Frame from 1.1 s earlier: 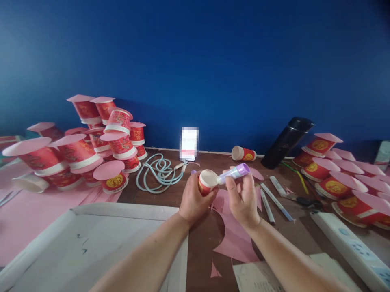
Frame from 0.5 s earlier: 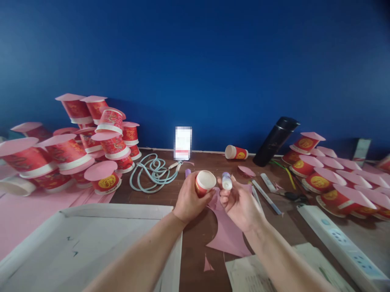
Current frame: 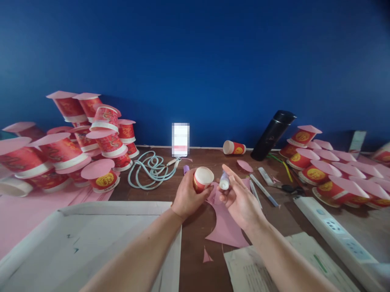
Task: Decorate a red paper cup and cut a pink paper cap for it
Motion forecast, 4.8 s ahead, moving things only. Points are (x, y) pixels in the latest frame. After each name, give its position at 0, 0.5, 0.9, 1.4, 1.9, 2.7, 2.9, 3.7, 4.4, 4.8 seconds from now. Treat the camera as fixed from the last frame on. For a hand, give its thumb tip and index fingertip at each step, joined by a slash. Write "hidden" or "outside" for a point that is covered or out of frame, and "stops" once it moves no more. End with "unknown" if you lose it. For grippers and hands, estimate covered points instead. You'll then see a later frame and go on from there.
purple glue stick: (224, 182) (222, 179) (222, 178) (220, 178) (223, 181) (222, 178) (236, 173) (240, 172) (226, 179) (221, 183)
right hand: (231, 175)/(226, 165) (226, 183)/(225, 166) (226, 183)/(224, 166) (225, 183)/(220, 171) (226, 182)/(221, 176) (221, 184)/(217, 176) (220, 186)/(223, 172) (224, 186)/(223, 170) (217, 188)/(218, 172) (214, 191)/(213, 177)

